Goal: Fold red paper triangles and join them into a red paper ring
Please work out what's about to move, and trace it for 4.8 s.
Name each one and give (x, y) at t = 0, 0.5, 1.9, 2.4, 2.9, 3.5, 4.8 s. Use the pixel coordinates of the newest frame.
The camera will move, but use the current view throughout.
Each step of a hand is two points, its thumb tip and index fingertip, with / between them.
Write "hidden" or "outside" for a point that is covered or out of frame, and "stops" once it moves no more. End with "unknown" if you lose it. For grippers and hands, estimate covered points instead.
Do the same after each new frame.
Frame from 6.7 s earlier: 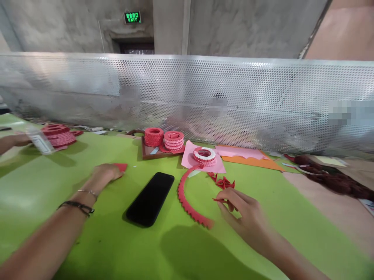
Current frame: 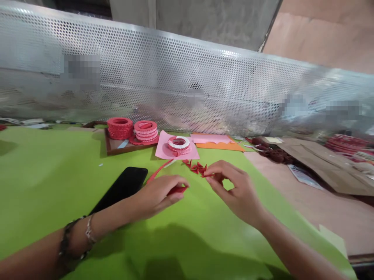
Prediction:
curved chain of red paper triangles: (153, 177) (153, 180) (150, 184) (143, 186) (137, 180) (144, 181) (158, 182)
folded red paper triangle: (208, 176) (189, 193) (187, 194) (186, 202) (184, 204) (185, 213) (185, 213)
left hand: (182, 192)/(187, 190) (176, 198)/(188, 197) (182, 202)/(185, 209) (183, 207)/(181, 209) (180, 211)/(180, 204) (177, 220)/(177, 216) (181, 218)/(185, 208)
right hand: (208, 177)/(204, 180) (192, 194)/(186, 197) (193, 196)/(186, 198) (189, 201)/(182, 200) (189, 205)/(187, 205) (190, 203)/(191, 202) (206, 170)/(206, 172)

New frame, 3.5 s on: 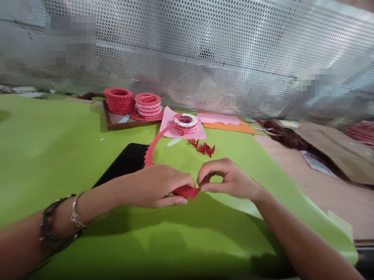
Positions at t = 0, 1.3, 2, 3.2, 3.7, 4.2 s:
curved chain of red paper triangles: (149, 158) (164, 160) (166, 156) stops
folded red paper triangle: hidden (214, 152) (186, 169) (188, 165) (192, 167) (191, 167)
left hand: (184, 198)/(184, 194) (188, 195)/(191, 187) (192, 177)/(194, 173) (188, 169)/(193, 155) (191, 171)/(196, 154) (189, 168)/(188, 171)
right hand: (199, 183)/(200, 183) (215, 150)/(215, 153) (187, 170)/(187, 170) (196, 172)/(188, 171) (198, 170)/(191, 170) (193, 167)/(193, 170)

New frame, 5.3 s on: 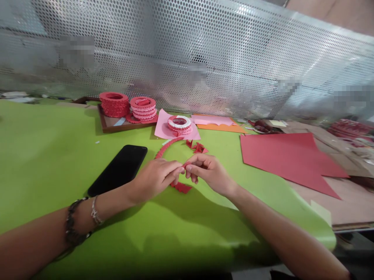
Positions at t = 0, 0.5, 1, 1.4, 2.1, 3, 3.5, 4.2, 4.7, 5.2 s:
curved chain of red paper triangles: (158, 156) (158, 156) (159, 160) (160, 157) (162, 156) (160, 157) (159, 158) (152, 162) (150, 162) (155, 163)
folded red paper triangle: (185, 166) (184, 169) (196, 156) (200, 168) (198, 170) (195, 168) (195, 169) (194, 169) (190, 175) (189, 177)
left hand: (182, 168)/(177, 180) (182, 171)/(175, 185) (184, 193)/(186, 187) (180, 173)/(189, 171) (180, 172)/(190, 172) (182, 173)/(191, 174) (183, 173)/(191, 174) (185, 175)/(187, 182) (186, 180)/(183, 187) (187, 182)/(187, 188)
right hand: (184, 168)/(186, 170) (183, 170)/(187, 173) (196, 156)/(193, 157) (202, 168)/(198, 173) (200, 169)/(194, 176) (200, 168)/(195, 173) (198, 168)/(194, 172) (196, 169)/(194, 172) (194, 173)/(192, 176) (195, 175)/(192, 180)

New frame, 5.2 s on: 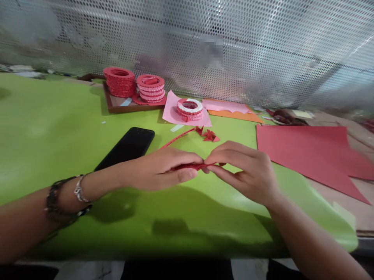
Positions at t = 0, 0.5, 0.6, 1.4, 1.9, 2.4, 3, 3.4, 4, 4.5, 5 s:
folded red paper triangle: (205, 167) (205, 164) (205, 164) (207, 178) (202, 180) (195, 181) stops
folded red paper triangle: hidden hidden hidden hidden hidden (213, 138) (214, 137) (196, 154) (195, 152) (197, 155) (194, 159)
left hand: (199, 171)/(198, 177) (199, 170)/(197, 176) (199, 171)/(197, 176) (199, 182)/(190, 181) (197, 184)/(187, 184) (191, 187)/(191, 180) (196, 183)/(197, 165) (196, 161)/(197, 155) (195, 155)/(194, 152) (193, 153)/(189, 163) (190, 157)/(180, 167)
right hand: (208, 164)/(205, 170) (208, 163)/(204, 166) (209, 162)/(205, 167) (209, 180)/(207, 173) (200, 185)/(205, 178) (214, 141)/(207, 137) (217, 141)/(213, 143) (201, 158)/(199, 159) (198, 154)/(195, 158) (195, 159)/(195, 161) (192, 164)/(196, 174)

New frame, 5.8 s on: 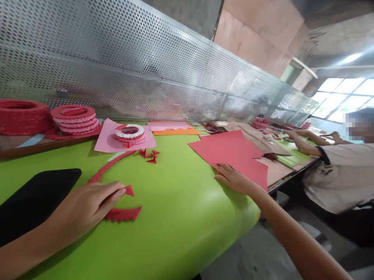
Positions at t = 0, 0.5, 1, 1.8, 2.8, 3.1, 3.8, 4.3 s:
curved chain of red paper triangles: (95, 179) (95, 179) (95, 179) (95, 179) (94, 187) (86, 186) (82, 184) (78, 185)
folded red paper triangle: (135, 213) (135, 213) (135, 213) (135, 213) (140, 208) (135, 200) (130, 202) (127, 201)
folded red paper triangle: (129, 191) (132, 199) (132, 199) (132, 195) (146, 176) (141, 185) (139, 193) (138, 194)
large red paper sheets: (233, 156) (236, 148) (239, 148) (243, 149) stops
left hand: (122, 195)/(125, 195) (125, 202)/(127, 202) (127, 201)/(126, 201) (126, 196)/(123, 206) (127, 213)/(133, 211) (125, 204)/(137, 200) (120, 205)/(132, 202) (120, 202)/(130, 200)
right hand: (215, 176)/(211, 167) (225, 158)/(221, 154) unknown

